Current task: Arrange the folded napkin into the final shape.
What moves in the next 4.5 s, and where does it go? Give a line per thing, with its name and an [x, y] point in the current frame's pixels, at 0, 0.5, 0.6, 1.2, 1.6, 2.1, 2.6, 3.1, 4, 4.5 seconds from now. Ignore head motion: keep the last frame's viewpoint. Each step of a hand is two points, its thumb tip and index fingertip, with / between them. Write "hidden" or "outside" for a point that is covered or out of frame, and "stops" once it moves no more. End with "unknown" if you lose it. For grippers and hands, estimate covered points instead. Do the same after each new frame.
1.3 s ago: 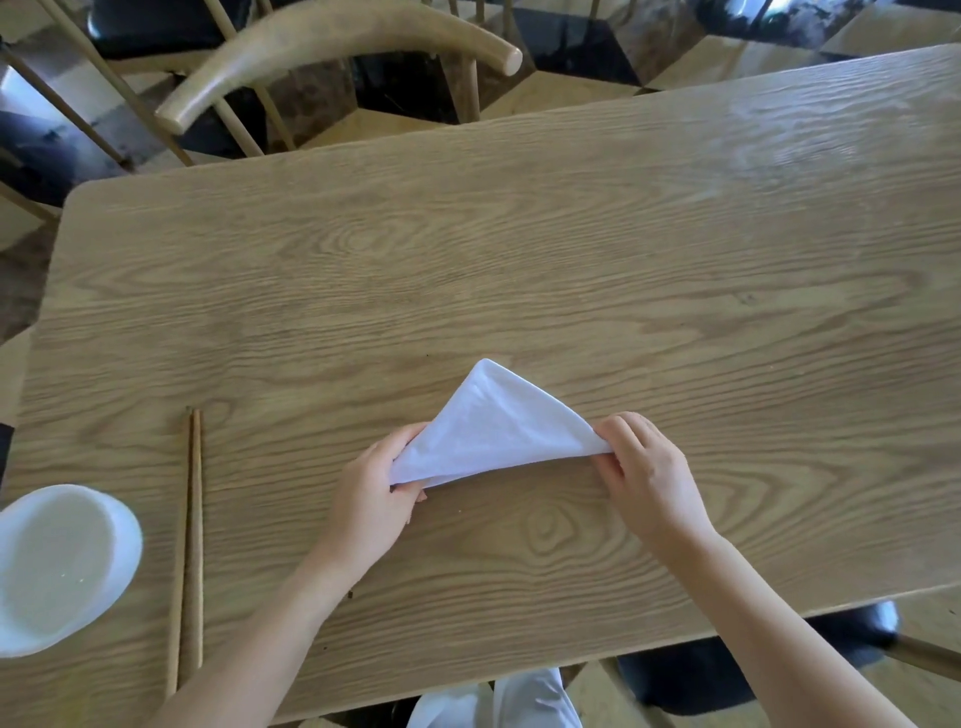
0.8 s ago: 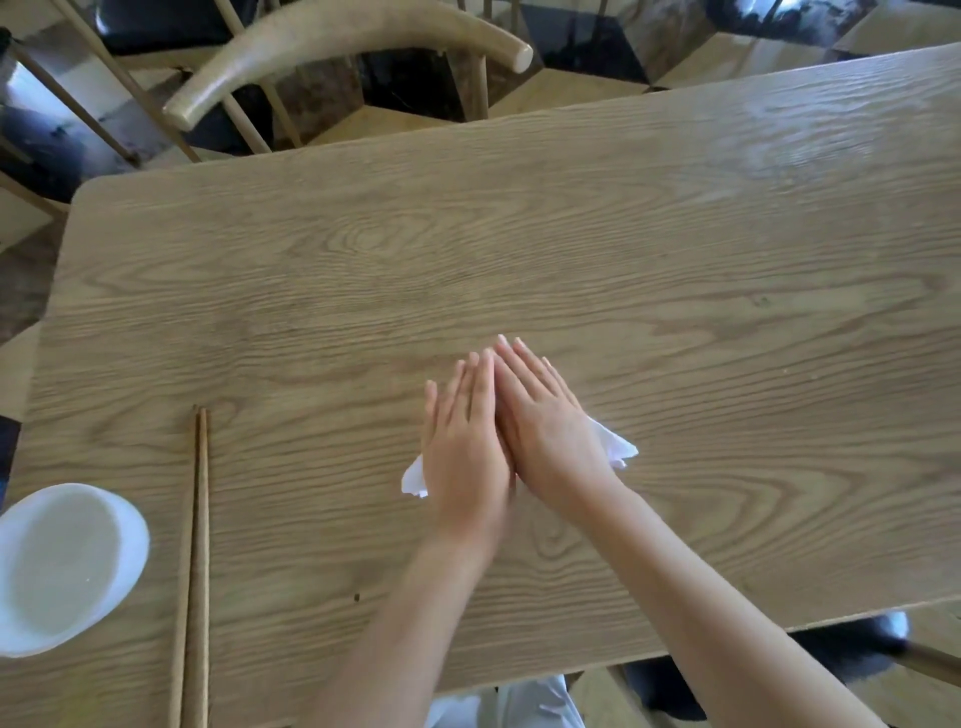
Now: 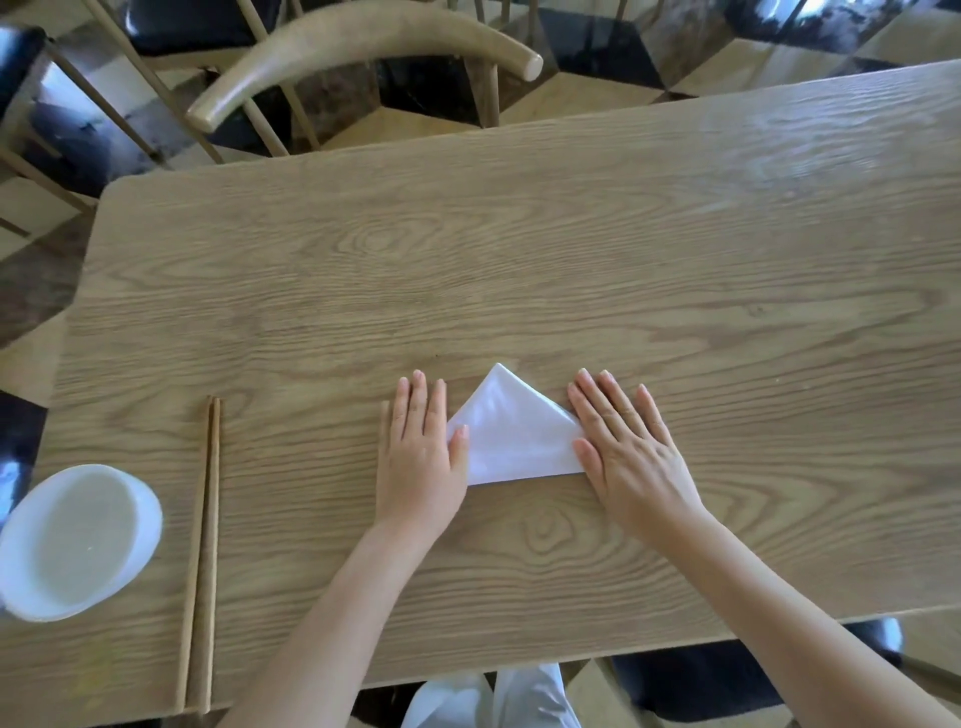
white folded cloth napkin: [509, 435] [524, 400] [516, 364] [457, 446] [451, 450] [448, 449] [462, 446] [459, 453] [303, 470] [273, 470]
left hand: [459, 423]/[438, 373] [490, 410]/[496, 387] [468, 358]/[463, 322] [440, 456]/[419, 434] [408, 524]/[399, 490] [411, 479]/[408, 468] [429, 459]/[394, 419] [446, 438]/[435, 440] [263, 551]/[269, 505] [265, 550]/[243, 511]
right hand: [583, 433]/[579, 387] [570, 427]/[562, 400] [576, 388]/[582, 385] [532, 416]/[527, 381] [543, 425]/[542, 429] [478, 392]/[459, 368] [516, 425]/[510, 378] [520, 424]/[512, 378] [346, 416]/[325, 390] [296, 415]/[281, 407]

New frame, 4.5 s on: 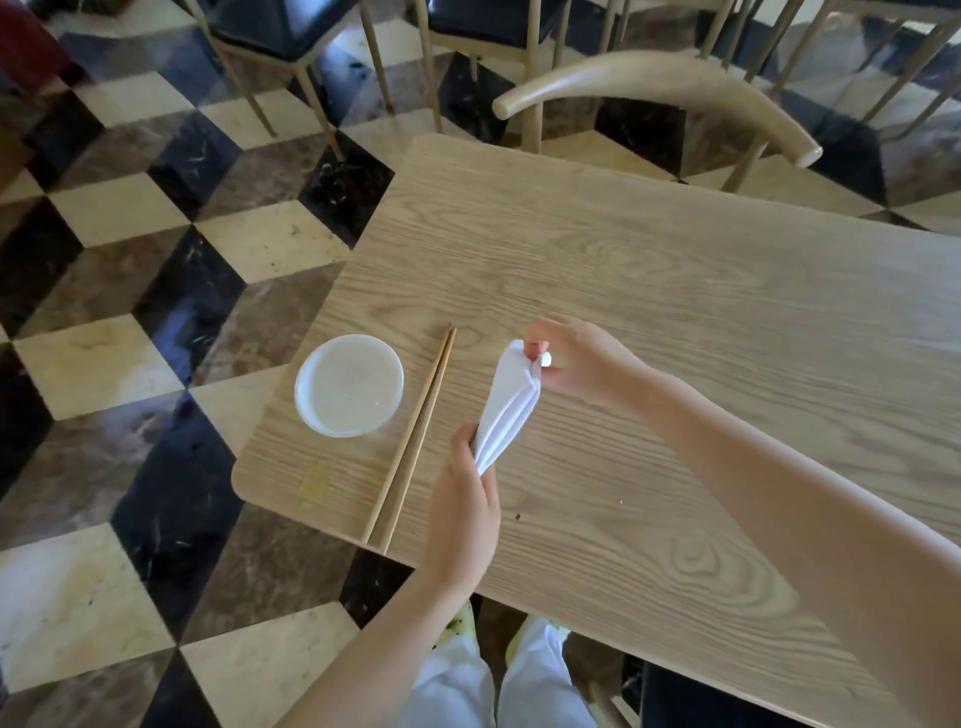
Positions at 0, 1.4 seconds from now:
white folded cloth napkin: [509, 402] [511, 426]
left hand: [484, 459]/[480, 423] [491, 505]/[474, 490]

